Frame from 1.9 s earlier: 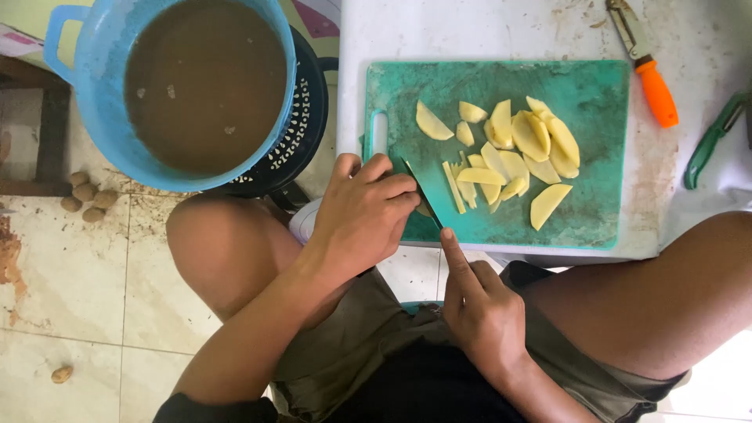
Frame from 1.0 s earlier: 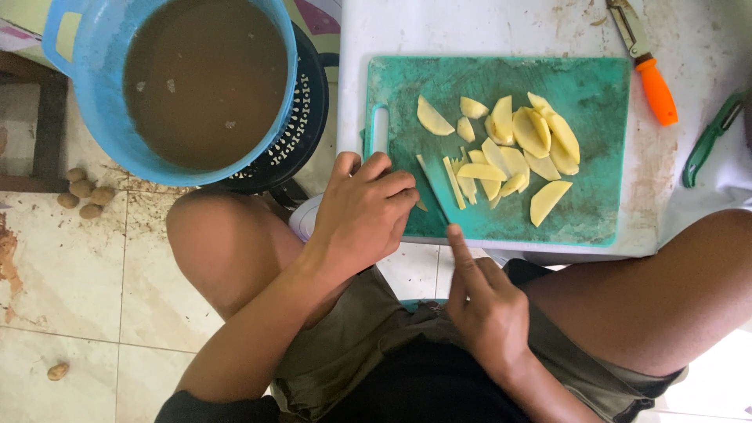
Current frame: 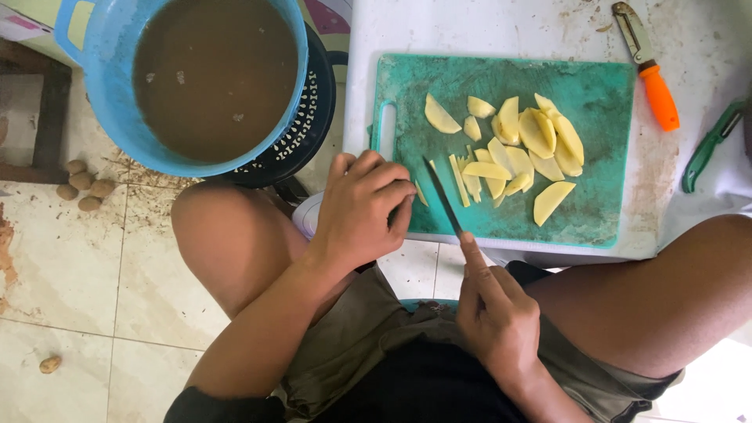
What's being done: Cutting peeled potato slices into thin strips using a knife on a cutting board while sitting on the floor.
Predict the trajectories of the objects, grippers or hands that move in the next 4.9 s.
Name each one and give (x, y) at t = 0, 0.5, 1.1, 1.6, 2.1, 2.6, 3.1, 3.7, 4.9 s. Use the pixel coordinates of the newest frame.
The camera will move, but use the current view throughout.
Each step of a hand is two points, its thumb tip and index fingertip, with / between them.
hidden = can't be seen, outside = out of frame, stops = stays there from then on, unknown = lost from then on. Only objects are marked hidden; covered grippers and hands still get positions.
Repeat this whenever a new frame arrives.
black-handled kitchen knife: (458, 229) (442, 228) (481, 223) (478, 229) (525, 232) (569, 225) (521, 230) (488, 223) (458, 228)
long peeled potato slice: (486, 170) (486, 170) (486, 170) (486, 170) (479, 158) (471, 147) (464, 136) (440, 185) (445, 192)
left hand: (405, 194)/(413, 191) (408, 195)/(409, 191) (412, 191)/(417, 181) (475, 242)/(458, 183) (462, 169)/(491, 143) (481, 168)/(483, 158) (444, 137)/(459, 129) (441, 180)/(435, 165) (427, 188)/(434, 186)
right hand: (478, 272)/(467, 235) (466, 274)/(451, 234) (507, 266)/(491, 235) (496, 267)/(483, 240) (537, 275)/(546, 243) (572, 266)/(579, 232) (532, 272)/(537, 240) (502, 265)/(506, 227) (477, 274)/(466, 235)

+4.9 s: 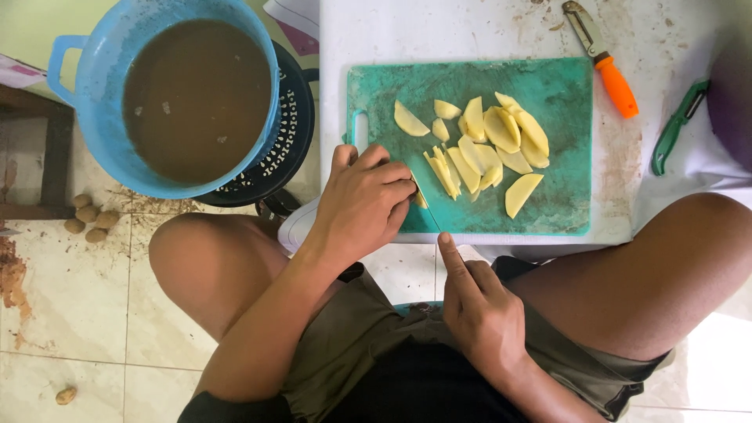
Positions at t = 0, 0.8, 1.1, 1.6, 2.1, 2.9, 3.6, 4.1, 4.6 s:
left hand: (404, 193)/(411, 190) (407, 190)/(411, 191) (404, 190)/(409, 190) (407, 191)/(408, 194) (403, 193)/(404, 198) (406, 190)/(406, 193) (405, 192)/(405, 195) (408, 181)/(394, 206) (404, 194)/(400, 199)
right hand: (462, 273)/(446, 236) (471, 269)/(459, 229) (458, 271)/(444, 233) (467, 267)/(453, 229) (458, 271)/(444, 233) (462, 269)/(447, 230) (461, 272)/(445, 231) (463, 257)/(444, 223) (461, 267)/(441, 228)

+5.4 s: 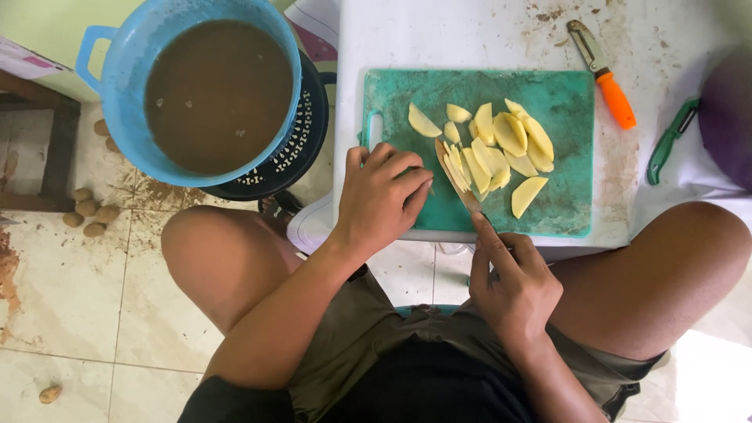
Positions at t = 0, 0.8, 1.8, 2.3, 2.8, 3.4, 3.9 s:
black-handled kitchen knife: (471, 203) (478, 224) (493, 216) (498, 207) (484, 196) (456, 174) (491, 240)
half-moon potato slice: (423, 121) (423, 121) (428, 111) (423, 110) (428, 111) (427, 114) (422, 180)
left hand: (428, 175)/(426, 179) (426, 160)/(439, 146) (412, 117)/(413, 94) (400, 112)/(402, 94) (405, 123)/(422, 112) (408, 129)/(421, 113) (404, 181)/(422, 182)
right hand: (489, 237)/(476, 215) (483, 248)/(482, 225) (510, 248)/(521, 223) (511, 239)/(523, 216) (504, 236)/(502, 207) (474, 215)/(470, 189) (517, 288)/(517, 257)

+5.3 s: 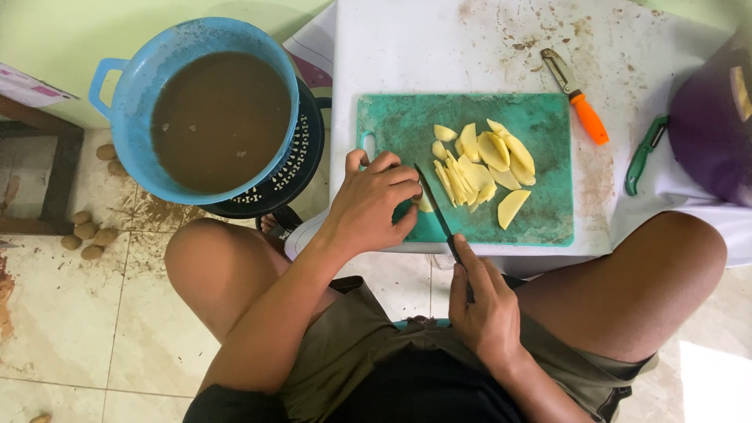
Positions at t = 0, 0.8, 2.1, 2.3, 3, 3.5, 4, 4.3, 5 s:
black-handled kitchen knife: (448, 231) (445, 236) (461, 222) (447, 228) (439, 232) (442, 231) (440, 233) stops
right hand: (461, 272)/(460, 238) (459, 276)/(455, 243) (474, 256)/(468, 223) (461, 268)/(460, 234) (454, 276)/(451, 237) (456, 271)/(453, 238) (454, 273)/(450, 238) (446, 271)/(447, 235) (447, 269)/(442, 234)

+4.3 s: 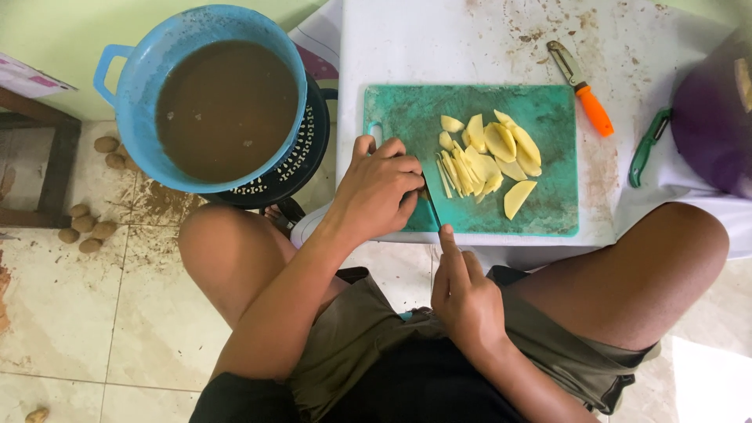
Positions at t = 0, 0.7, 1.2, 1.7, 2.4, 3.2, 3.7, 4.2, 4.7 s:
black-handled kitchen knife: (438, 223) (440, 227) (449, 220) (438, 223) (430, 217) (522, 217) (527, 217) (514, 219) (456, 229)
small potato piece: (445, 141) (445, 141) (445, 141) (445, 141) (445, 141) (445, 141) (435, 144) (426, 147) (417, 201)
left hand: (412, 190)/(417, 189) (415, 186)/(417, 192) (414, 188)/(415, 192) (407, 191)/(411, 191) (407, 184)/(409, 193) (426, 176)/(430, 173) (422, 141)/(446, 145) (418, 153)/(420, 149) (407, 196)/(421, 192)
right hand: (450, 263)/(451, 225) (451, 260)/(446, 225) (462, 253)/(458, 216) (450, 263)/(450, 227) (436, 256)/(434, 217) (528, 255)/(534, 227) (533, 249)/(539, 218) (527, 254)/(529, 221) (475, 268)/(473, 229)

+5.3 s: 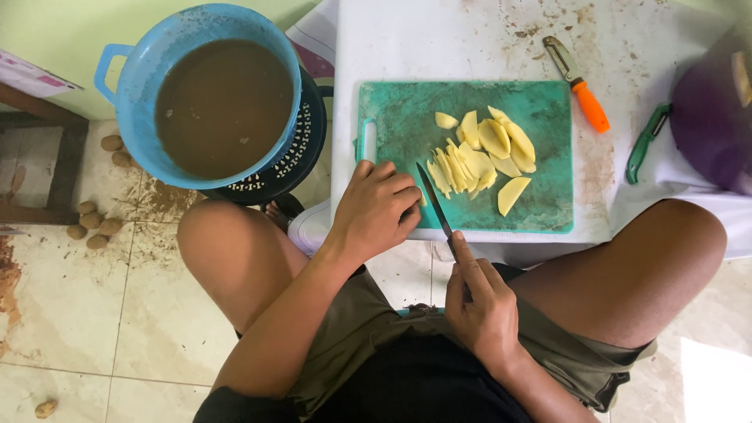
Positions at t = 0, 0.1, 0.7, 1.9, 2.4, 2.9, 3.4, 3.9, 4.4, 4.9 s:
black-handled kitchen knife: (448, 230) (446, 231) (439, 224) (453, 236) (439, 224) (444, 233) (450, 221) (440, 230) (445, 218) (465, 210)
left hand: (414, 201)/(414, 199) (417, 201)/(417, 194) (418, 199)/(415, 200) (418, 196)/(418, 193) (417, 197)/(415, 194) (414, 195)/(410, 198) (411, 194)/(411, 199) (401, 194)/(401, 197) (412, 196)/(413, 198) (457, 219)/(449, 187)
right hand: (461, 272)/(458, 233) (460, 272)/(457, 233) (455, 268)/(447, 227) (468, 276)/(465, 240) (457, 270)/(449, 229) (460, 269)/(451, 233) (465, 256)/(456, 222) (460, 263)/(446, 232) (466, 256)/(451, 225) (487, 241)/(465, 222)

